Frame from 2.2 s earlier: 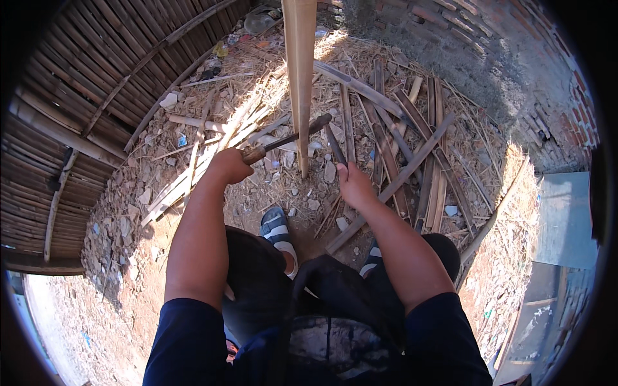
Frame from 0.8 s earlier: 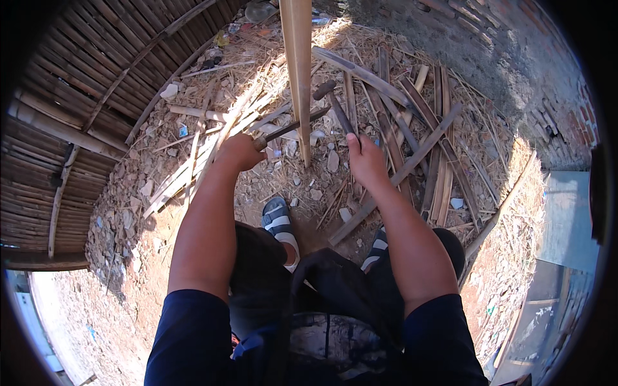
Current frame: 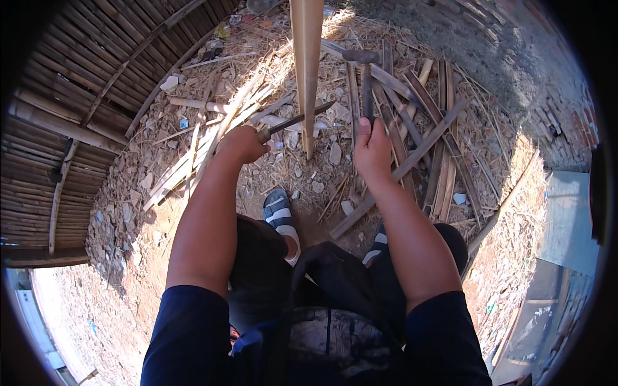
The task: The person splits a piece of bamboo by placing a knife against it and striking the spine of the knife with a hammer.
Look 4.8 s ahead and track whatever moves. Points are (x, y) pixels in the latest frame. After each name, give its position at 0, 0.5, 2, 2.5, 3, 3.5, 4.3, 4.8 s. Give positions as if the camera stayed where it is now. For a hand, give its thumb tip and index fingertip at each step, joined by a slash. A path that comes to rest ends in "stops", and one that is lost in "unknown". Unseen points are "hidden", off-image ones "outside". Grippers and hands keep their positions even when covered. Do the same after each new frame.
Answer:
hammer: (367, 92) (367, 94) (371, 76) (352, 91) (357, 95) (349, 107) (377, 87) (366, 90)
long pale bamboo piece: (307, 63) (308, 65) (306, 65) (302, 68) (307, 76) (306, 79) (306, 76) (300, 78)
right hand: (356, 121)/(360, 133) (357, 123)/(361, 132) (368, 104)/(366, 119) (354, 117)/(356, 130) (361, 119)/(361, 130) (354, 126)/(358, 139) (368, 118)/(367, 129) (364, 118)/(363, 130)

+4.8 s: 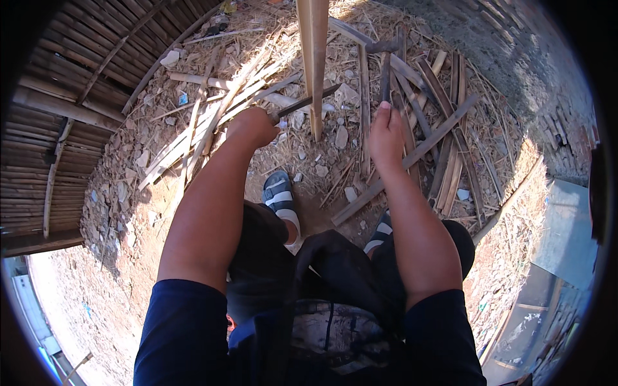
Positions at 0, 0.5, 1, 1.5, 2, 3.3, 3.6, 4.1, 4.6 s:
hammer: (384, 75) (360, 93) (353, 103) (354, 110) (349, 119) (354, 98) (369, 91) (391, 78) (383, 80)
long pale bamboo piece: (314, 56) (333, 56) (323, 56) (318, 53) (316, 53) (310, 48) (320, 52) (318, 53) (313, 50)
right hand: (381, 104)/(377, 117) (364, 115)/(365, 130) (358, 125)/(363, 139) (357, 132)/(363, 143) (352, 139)/(358, 149) (359, 120)/(362, 131) (358, 123)/(363, 132) (374, 107)/(374, 119) (375, 109)/(374, 121)

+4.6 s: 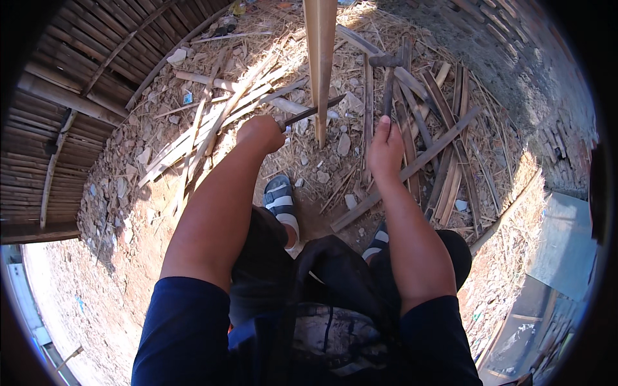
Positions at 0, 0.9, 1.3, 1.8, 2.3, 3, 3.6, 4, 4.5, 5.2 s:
wooden-handled knife: (300, 116) (305, 114) (298, 113) (323, 121) (322, 118) (310, 119) (310, 124) (315, 120) (318, 120) (317, 136)
hammer: (388, 91) (353, 93) (333, 126) (368, 86) (368, 107) (339, 129) (337, 134) (351, 122) (352, 117) (338, 139)
long pale bamboo piece: (321, 58) (330, 47) (316, 53) (381, 36) (368, 40) (346, 45) (346, 45) (351, 45) (356, 45) (407, 45)
left hand: (284, 138)/(268, 135) (293, 136)/(283, 131) (288, 136)/(280, 133) (309, 144)/(305, 137) (309, 144)/(298, 139) (301, 144)/(287, 142) (296, 147)/(292, 146) (300, 147)/(294, 146) (309, 144)/(298, 146) (313, 150)/(301, 149)
right hand: (379, 119)/(378, 130) (354, 126)/(355, 136) (342, 147)/(349, 156) (374, 119)/(363, 133) (376, 131)/(376, 142) (348, 148)/(356, 154) (344, 153)/(353, 156) (354, 146)/(361, 151) (351, 146)/(359, 150) (348, 157)/(358, 161)

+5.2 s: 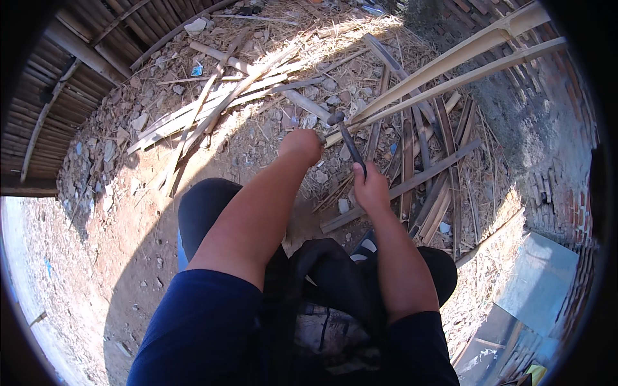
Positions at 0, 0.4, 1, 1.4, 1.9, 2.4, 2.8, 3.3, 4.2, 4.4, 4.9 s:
wooden-handled knife: (327, 135) (326, 122) (323, 115) (322, 118) stops
hammer: (350, 143) (394, 163) (364, 147) (413, 102) (404, 101) (403, 105) (387, 113) (378, 122) (386, 115) (359, 163) (415, 103)
long pale bamboo piece: (435, 69) (411, 58) (366, 56) (370, 64) (370, 63) (373, 65) (376, 64) (378, 65) (369, 63) (366, 61) (361, 66)
left hand: (321, 148)/(308, 144) (310, 140)/(298, 134) (300, 139)/(289, 131) (299, 140)/(288, 132) (297, 139)/(288, 133) (298, 139)/(290, 134) (299, 139)/(291, 135) (299, 141)/(291, 136) stops
right hand: (357, 162)/(363, 168) (411, 175)/(419, 188) (372, 158)/(378, 165) (401, 130)/(401, 139) (396, 130)/(395, 138) (394, 132)/(394, 138) (387, 135)/(387, 144) (379, 142)/(382, 151) (383, 139)/(383, 147) (370, 167)/(375, 175) (399, 131)/(399, 137)

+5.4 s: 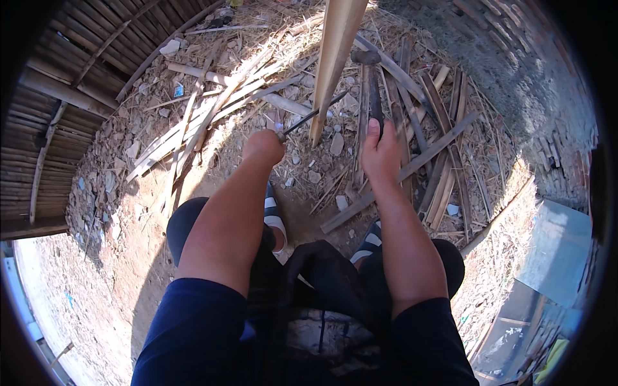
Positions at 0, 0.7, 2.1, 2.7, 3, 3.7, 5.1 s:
wooden-handled knife: (301, 122) (307, 124) (304, 127) (303, 128) (303, 131) stops
hammer: (374, 92) (360, 115) (375, 96) (385, 91) (348, 125) (352, 116) (353, 103)
long pale bamboo piece: (332, 58) (351, 59) (335, 58) (329, 61) (333, 57) (342, 53) (318, 51)
left hand: (284, 148)/(272, 146) (287, 147)/(279, 146) (283, 152)/(276, 148) (278, 154)/(274, 150) (279, 155)/(274, 151) (285, 153)/(278, 152) (292, 155)/(282, 154)
right hand: (367, 124)/(373, 130) (366, 129)/(373, 139) (370, 125)/(372, 135) (375, 119)/(374, 126) (352, 145)/(357, 152) (357, 135)/(361, 145) (357, 126)/(355, 139)

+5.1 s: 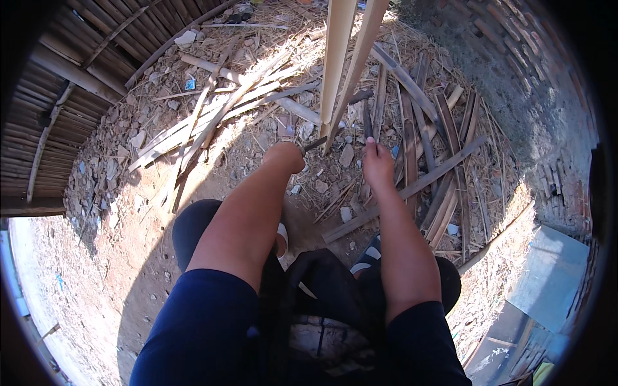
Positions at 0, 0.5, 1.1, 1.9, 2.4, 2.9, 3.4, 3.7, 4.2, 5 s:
wooden-handled knife: (315, 144) (331, 129) (318, 149) (331, 133) (338, 114) (407, 113) (412, 126) (423, 143) (471, 155) (469, 162)
hammer: (367, 117) (396, 114) (408, 134) (476, 123) (512, 171) (512, 174) (458, 148) (464, 163) (502, 175) (503, 185)
long pale bamboo piece: (337, 60) (359, 51) (414, 99) (419, 130) stops
left hand: (301, 162)/(290, 160) (329, 148)/(308, 154) (311, 162)/(305, 159) (319, 150)/(295, 151) (331, 139)/(311, 141) (390, 134)/(390, 149) (415, 156)/(417, 171) (413, 193)/(404, 176) outside outside/(126, 333)
right hand: (369, 140)/(365, 153) (390, 137)/(379, 149) (398, 143)/(389, 154) (463, 131)/(449, 138) (499, 174)/(488, 184) (486, 179)/(477, 188) (409, 186)/(424, 180) (422, 203)/(429, 191) (467, 187)/(468, 179) (473, 190)/(474, 196)

